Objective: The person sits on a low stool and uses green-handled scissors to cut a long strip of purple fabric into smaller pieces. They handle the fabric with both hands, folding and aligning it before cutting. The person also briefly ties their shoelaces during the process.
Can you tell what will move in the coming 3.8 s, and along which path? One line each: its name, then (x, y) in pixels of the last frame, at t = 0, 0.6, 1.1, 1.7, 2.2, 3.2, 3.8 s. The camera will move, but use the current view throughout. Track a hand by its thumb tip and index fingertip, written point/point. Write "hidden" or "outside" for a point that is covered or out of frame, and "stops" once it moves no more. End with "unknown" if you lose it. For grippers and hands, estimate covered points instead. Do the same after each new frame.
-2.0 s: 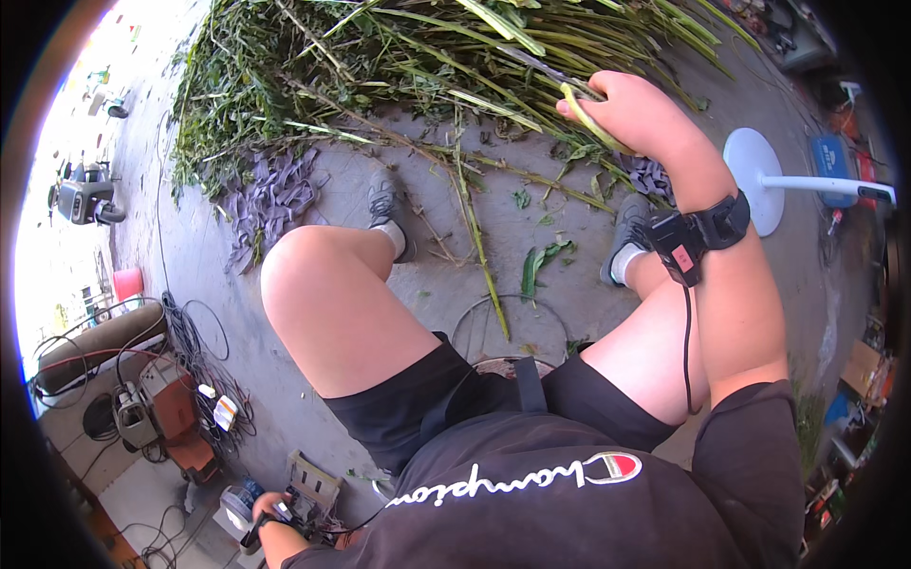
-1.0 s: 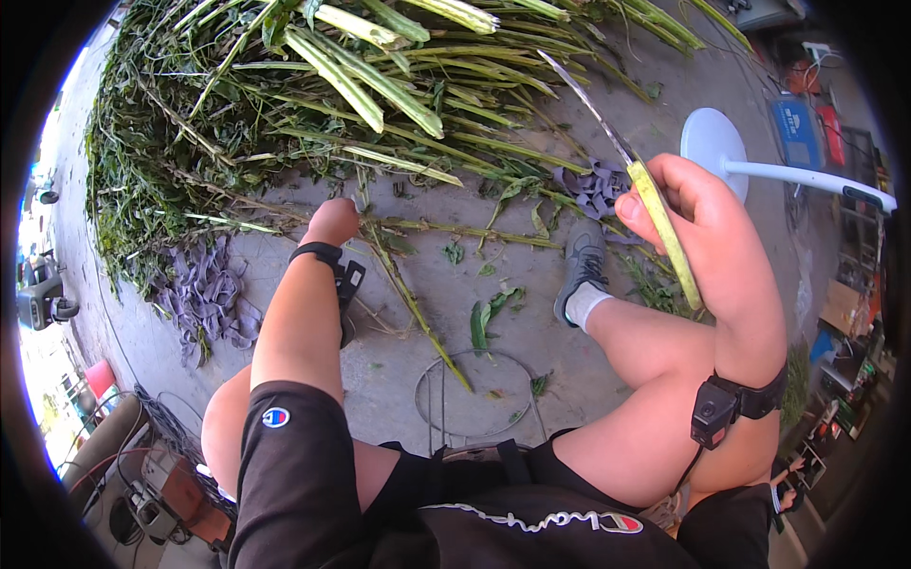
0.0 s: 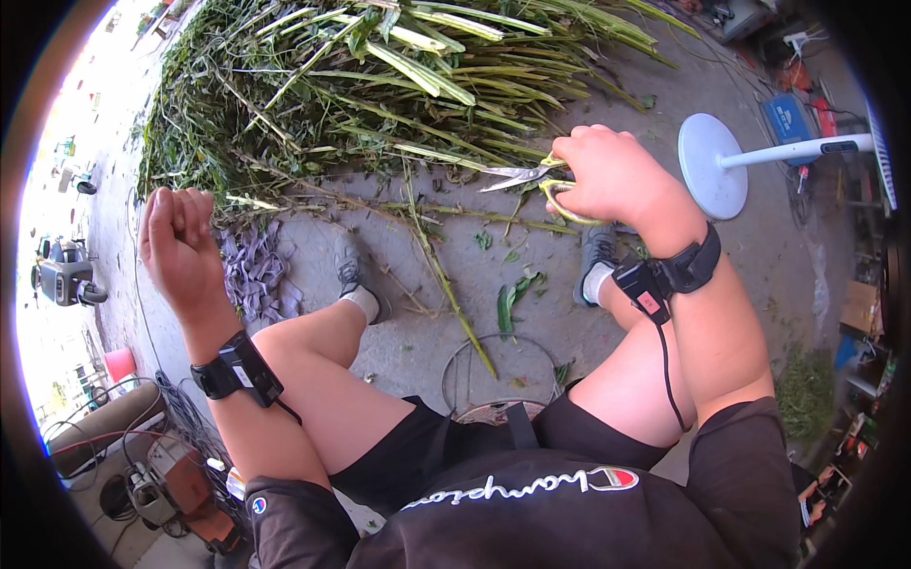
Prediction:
green-handled scissors: (548, 174) (470, 170) (467, 174) (451, 166) (422, 178) (434, 169) (338, 208)
thin loose thread: hidden (201, 210) (200, 218) (199, 215) (188, 224) (237, 202) (265, 253)
left hand: (162, 191)/(173, 227) (116, 230)/(130, 259) (112, 236)/(126, 266) (107, 245)/(124, 273) (98, 268)/(115, 292) (346, 159)/(329, 198) (384, 262)/(361, 275)
right hand: (560, 200)/(572, 167) (492, 170)/(495, 162) (492, 176)/(497, 178) (465, 178)/(477, 154) (439, 183)/(448, 164) (434, 190)/(463, 168) (352, 223)/(354, 191)

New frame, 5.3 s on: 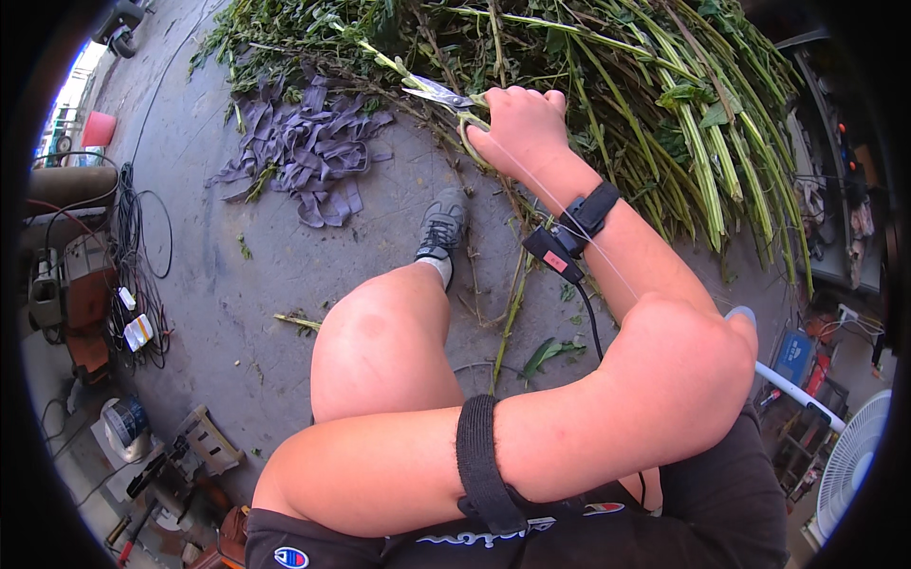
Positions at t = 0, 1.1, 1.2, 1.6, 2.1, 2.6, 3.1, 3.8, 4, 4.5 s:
green-handled scissors: (463, 108) (796, 442) (786, 461) (790, 426) (792, 379) (793, 391) (799, 391) (767, 315) (754, 284) (788, 297)
long purple fabric strip: (670, 319) (670, 319) (670, 319) (670, 319) (670, 319) (670, 319) (686, 341) (767, 327) (729, 267) (730, 271)
left hand: (711, 369)/(709, 344) (160, 360)/(167, 360) (183, 428)/(184, 427) (151, 401)/(145, 408) (640, 333)/(635, 325) (640, 303)/(643, 299) (662, 298)/(661, 296) (748, 321)/(760, 308) (717, 268)/(735, 229) (693, 257)/(698, 235)
right hand: (473, 129)/(498, 110) (787, 431)/(785, 439) (785, 472)/(784, 483) (786, 418)/(782, 431) (803, 371)/(788, 370) (799, 394)/(795, 388) (809, 385)/(801, 382) (778, 311)/(753, 309) (769, 276)/(754, 272) (798, 283)/(792, 278)

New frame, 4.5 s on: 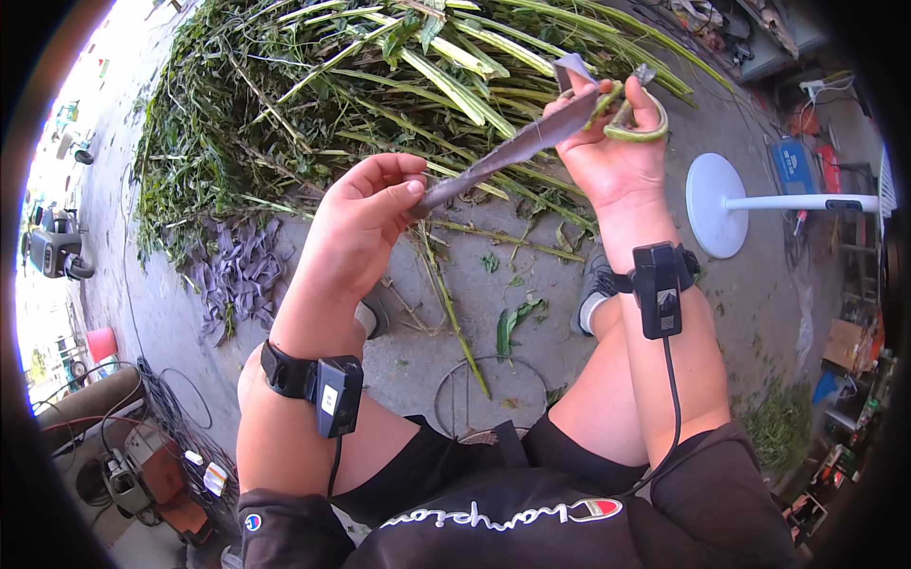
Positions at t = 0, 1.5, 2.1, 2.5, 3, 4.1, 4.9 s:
green-handled scissors: (632, 108) (749, 159) (627, 125) (708, 140) (768, 181) (628, 142) (748, 167)
long purple fabric strip: (512, 149) (495, 160) (536, 151) (459, 96) (472, 159) (532, 177) (426, 150)
left hand: (415, 186)/(420, 159) (146, 211)/(162, 198) (522, 167)/(521, 194) (160, 185)/(176, 224) (130, 254)/(147, 247) (507, 237)/(496, 251) (126, 263)/(131, 277)
right hand: (628, 82)/(617, 84) (736, 132)/(737, 123) (602, 122)/(603, 116) (700, 112)/(698, 113) (761, 155)/(753, 146) (605, 126)/(591, 127) (743, 147)/(737, 146)

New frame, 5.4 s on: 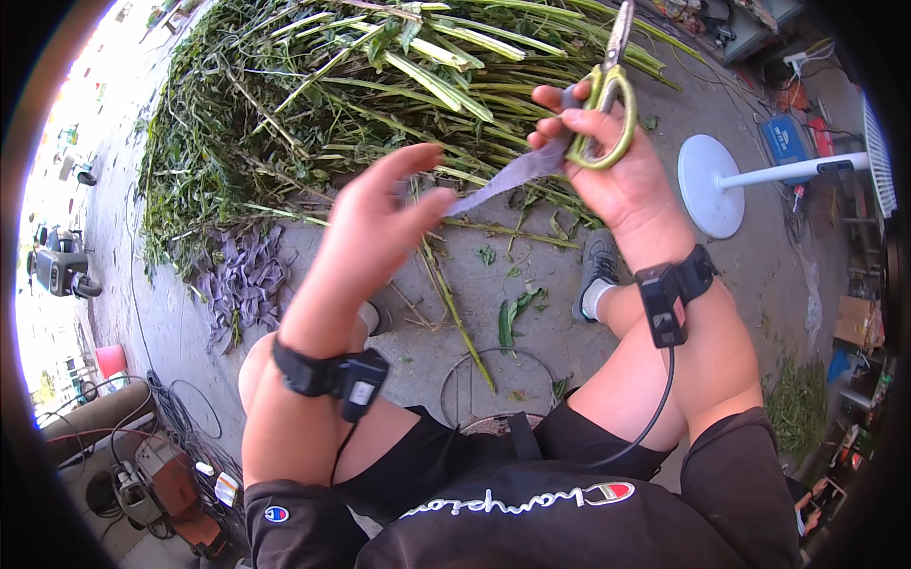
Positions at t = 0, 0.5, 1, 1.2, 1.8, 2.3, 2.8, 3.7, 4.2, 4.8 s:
green-handled scissors: (605, 92) (634, 87) (691, 113) (709, 123) (681, 74) (587, 78) (608, 103) (553, 193) stops
long purple fabric strip: (505, 178) (516, 110) (400, 87) (366, 110) (437, 208) (377, 222) (441, 207) (430, 201) (436, 196) (438, 196)
long leafy green stalk: hidden hidden (517, 146) (507, 117) (568, 116) (649, 156) (662, 171) (629, 197) (636, 197) (631, 190)
left hand: (447, 192)/(432, 150) (467, 128)/(470, 168) (156, 188)/(178, 207) (136, 213)/(151, 230) (348, 170)/(334, 140) (540, 176)/(536, 173) (450, 132)/(460, 157) (441, 111)/(445, 135) (447, 105)/(451, 129) (433, 100)/(440, 123)
right hand: (578, 116)/(581, 91) (613, 63)/(593, 59) (679, 87)/(681, 94) (695, 98)/(689, 102) (672, 89)/(660, 80) (576, 97)/(554, 91) (611, 114)/(583, 130) (581, 187)/(549, 243) (584, 181)/(550, 237) (576, 194)/(545, 247)

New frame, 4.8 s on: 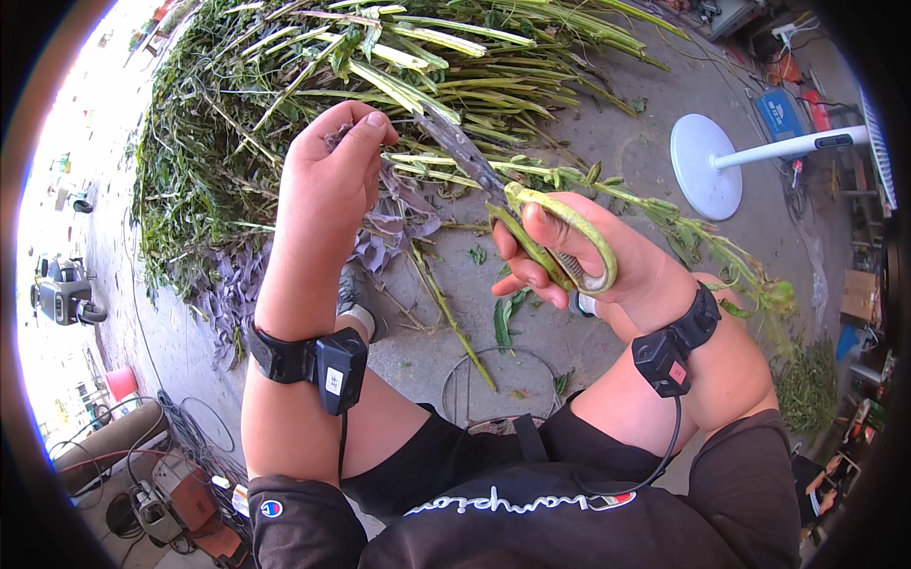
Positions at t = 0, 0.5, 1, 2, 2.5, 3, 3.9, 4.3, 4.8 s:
green-handled scissors: (515, 202) (510, 196) (511, 185) (543, 96) (474, 127) (486, 118) (500, 112) (520, 104) (541, 86)
long purple fabric strip: (396, 216) (396, 216) (394, 214) (402, 210) (396, 216) (387, 219) (405, 212) (402, 219) (421, 221)
long leafy green stalk: (605, 189) (606, 190) (611, 207) hidden hidden hidden hidden hidden hidden
left hand: (380, 116)/(390, 139) (382, 115)/(392, 139) (383, 114)/(393, 138) (421, 166)/(445, 190) (415, 190)/(431, 200) (409, 197)/(428, 207) (420, 214)/(436, 222) (421, 214)/(427, 214) (418, 226)/(416, 214)
right hand: (532, 205)/(510, 261) (530, 190)/(514, 250) (527, 180)/(513, 233) (500, 129)/(510, 113) (442, 183)/(448, 147) (451, 171)/(463, 150) (474, 159)/(475, 137) (498, 157)/(494, 128) (508, 132)/(511, 109)

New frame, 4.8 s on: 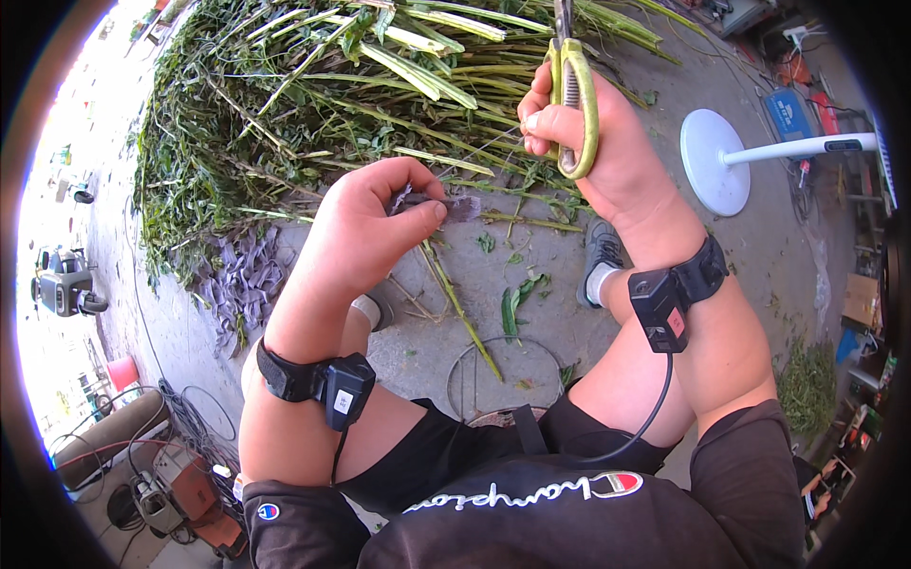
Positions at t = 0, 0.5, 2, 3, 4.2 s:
green-handled scissors: (568, 74) (662, 60) (791, 156) (472, 136) (707, 68)
long purple fabric strip: (438, 208) (425, 206) (243, 270) (423, 234) (388, 230)
left hand: (436, 212)/(434, 200) (417, 190)/(420, 194) (114, 306)/(129, 310) (408, 204)/(421, 213) (362, 197)/(380, 210)
right hand: (533, 119)/(535, 95) (633, 57)/(636, 49) (788, 139)/(793, 148) (467, 217)/(461, 185) (682, 84)/(676, 72)

